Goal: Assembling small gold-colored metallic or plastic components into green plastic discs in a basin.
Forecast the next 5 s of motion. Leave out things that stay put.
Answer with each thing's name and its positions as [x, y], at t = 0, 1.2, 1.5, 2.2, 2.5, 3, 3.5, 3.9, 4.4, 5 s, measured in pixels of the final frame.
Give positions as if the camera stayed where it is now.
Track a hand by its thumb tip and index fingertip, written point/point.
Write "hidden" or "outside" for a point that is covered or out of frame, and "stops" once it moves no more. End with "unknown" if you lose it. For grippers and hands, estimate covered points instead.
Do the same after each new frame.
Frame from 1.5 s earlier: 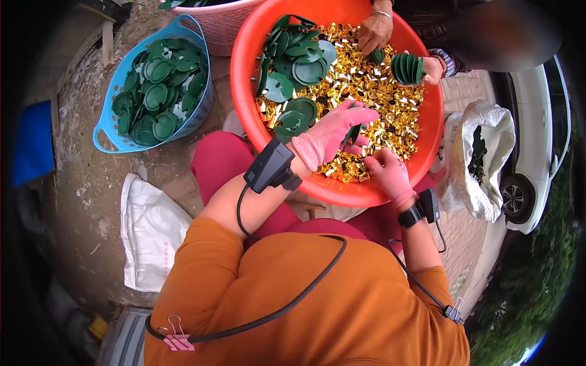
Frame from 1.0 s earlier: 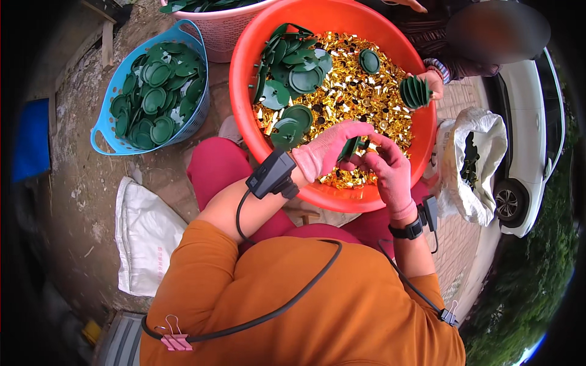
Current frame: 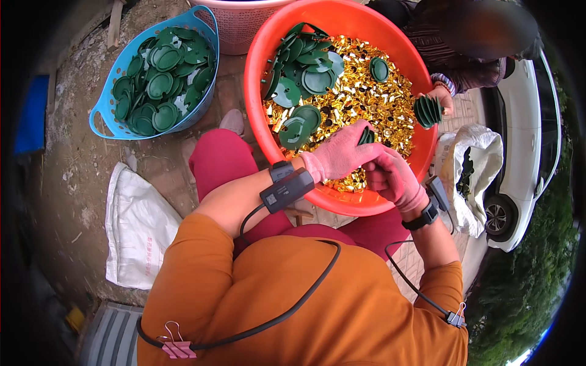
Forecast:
small stack of green discs: [365, 138] [341, 126] [344, 133] [354, 158] [362, 155] [363, 153] [369, 152] [368, 155] [368, 133] [358, 149]
green plastic disc: hidden [342, 126] [346, 135] [357, 157] [365, 154] [367, 152] [372, 151] [371, 154] [366, 151] [361, 148]
left hand: [380, 150]/[374, 142] [349, 102]/[360, 116] [358, 130]/[365, 122] [373, 138]/[375, 148] [379, 135]/[383, 149] [378, 127]/[382, 152] [382, 124]/[383, 152] [384, 125]/[382, 151] [384, 145]/[372, 135] [371, 119]/[374, 146]
right hand: [374, 148]/[370, 151] [486, 178]/[472, 160] [340, 182]/[335, 166] [384, 152]/[383, 148] [378, 156]/[382, 137] [376, 161]/[376, 145] [384, 160]/[380, 142] [378, 160]/[383, 142] [373, 150]/[371, 164] [359, 162]/[369, 154]

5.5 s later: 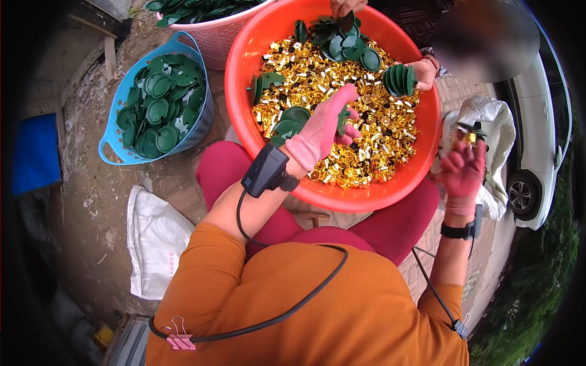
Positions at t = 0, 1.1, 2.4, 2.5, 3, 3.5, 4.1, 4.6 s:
small stack of green discs: [342, 120] [332, 126] [362, 117] [355, 118] [352, 126] [349, 135] [373, 148] hidden
thick stack of green discs: [399, 80] [399, 80] [399, 80] [399, 80] [399, 80] [399, 80] [399, 80] [400, 65]
left hand: [347, 87]/[355, 101] [336, 94]/[343, 117] [373, 119]/[360, 136] [367, 117]/[357, 131] [375, 116]/[362, 138] [356, 99]/[368, 135] [370, 143]/[361, 144] [359, 62]/[355, 77]
right hand: [480, 142]/[463, 132] [380, 138]/[371, 127] [366, 138]/[371, 138] [361, 138]/[367, 138] [374, 129]/[373, 138] [367, 145]/[360, 121] [384, 136]/[374, 146] [398, 87]/[418, 63]

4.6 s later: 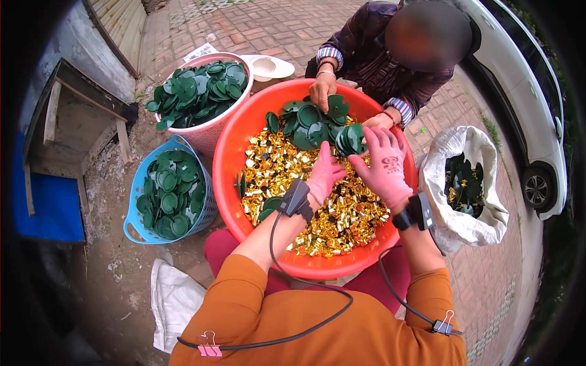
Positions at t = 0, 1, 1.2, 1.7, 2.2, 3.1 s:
thick stack of green discs: [351, 139] [329, 180] [321, 186] [321, 186] [312, 190] [313, 196]
left hand: [323, 141]/[328, 152] [314, 175]/[322, 162] [303, 183]/[305, 160] [297, 181]/[306, 167] [311, 199]/[306, 168] [318, 197]/[323, 172]
right hand: [355, 158]/[370, 128] [325, 203]/[349, 168] [314, 211]/[338, 176] [304, 204]/[332, 169] [305, 210]/[330, 170] [311, 226]/[326, 175]

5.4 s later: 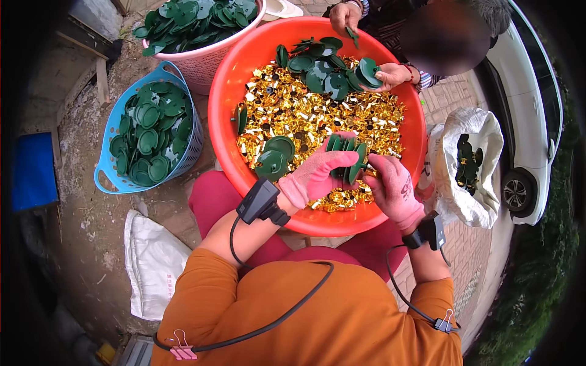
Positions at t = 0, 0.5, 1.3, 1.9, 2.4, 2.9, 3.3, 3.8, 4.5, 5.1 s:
thick stack of green discs: [345, 157] [345, 151] [327, 155] [342, 153] [328, 148] [336, 155] [335, 164] [332, 158] [339, 175] [328, 170]
small gold cap: [368, 166] [362, 167] [353, 170] [365, 167] hidden hidden hidden hidden hidden hidden
green plastic disc: [358, 163] [352, 164] [343, 166] [358, 163] hidden hidden hidden hidden hidden hidden
small gold cap: hidden hidden hidden hidden [362, 174] [372, 165] [359, 169] [360, 174] [354, 172] [347, 170]
green plastic disc: hidden hidden hidden hidden [341, 154] [348, 159] [346, 170] [342, 179] [341, 174] [339, 168]
left hand: [353, 155]/[354, 136] [358, 172]/[353, 134] [339, 155]/[339, 135] [351, 162]/[351, 136] [332, 141]/[343, 130] [340, 147]/[351, 143] [343, 155]/[351, 150] [346, 165]/[344, 141] [347, 199]/[350, 153] [328, 145]/[343, 154]
right hand: [368, 178]/[374, 157] [368, 161]/[365, 169] [354, 179]/[359, 165] [374, 159]/[364, 170] [372, 177]/[373, 167] [375, 172]/[371, 158] [360, 182]/[362, 161] [351, 179]/[353, 173] [352, 177]/[347, 196] [352, 179]/[350, 156]

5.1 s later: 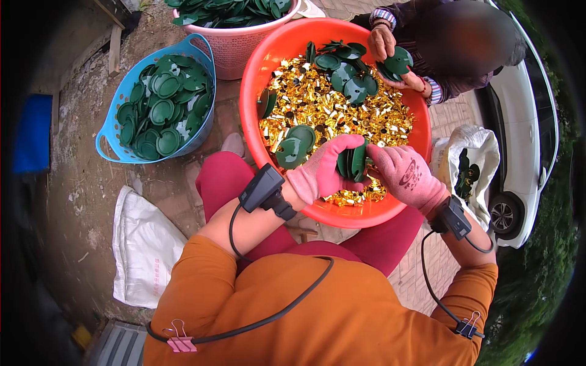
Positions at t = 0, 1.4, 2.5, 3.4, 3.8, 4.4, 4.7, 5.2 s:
thick stack of green discs: [352, 161] [344, 146] [351, 149] [349, 153] [350, 156] [349, 163] [354, 154] [349, 169]
green plastic disc: [363, 161] [350, 157] hidden hidden hidden hidden hidden hidden
small gold cap: hidden hidden hidden [359, 171] [369, 161] [368, 162] [369, 165] [370, 171]
green plastic disc: hidden hidden [358, 151] [355, 155] [356, 159] [356, 163] [357, 165] [357, 170]
left hand: [355, 138]/[367, 148] [358, 136]/[352, 134] [359, 138]/[363, 133] [360, 144]/[357, 139] [360, 142]/[358, 140] [356, 140]/[367, 154] [369, 162]/[365, 150] [359, 146]/[368, 164]
right hand: [373, 172]/[374, 151] [359, 156]/[357, 156] [387, 187]/[385, 185] [366, 171]/[363, 166] [375, 165]/[375, 153] [369, 170]/[371, 149] [364, 170]/[365, 166] [370, 181]/[370, 157]

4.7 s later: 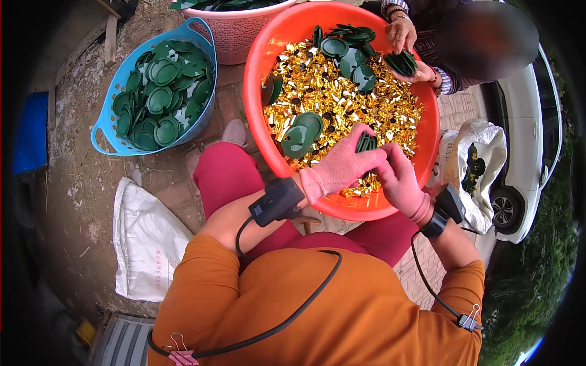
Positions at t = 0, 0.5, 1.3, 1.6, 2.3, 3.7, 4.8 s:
thick stack of green discs: [365, 145] [359, 160] [354, 151] [356, 146] [350, 138] [361, 145] [354, 133]
small gold cap: [380, 157] [381, 163] [453, 162] [471, 162] hidden hidden hidden
green plastic disc: [367, 157] [368, 161] [362, 154] [472, 154] hidden hidden hidden
left hand: [381, 154]/[376, 140] [370, 136]/[379, 155] [366, 133]/[367, 138] [361, 128]/[373, 131] [355, 118]/[363, 119] [373, 152]/[362, 125] [368, 142]/[358, 128]
right hand: [375, 162]/[376, 158] [381, 173]/[382, 148] [373, 150]/[370, 153] [475, 168]/[466, 163] [375, 160]/[373, 148] [369, 145]/[366, 150] [364, 143]/[353, 153]

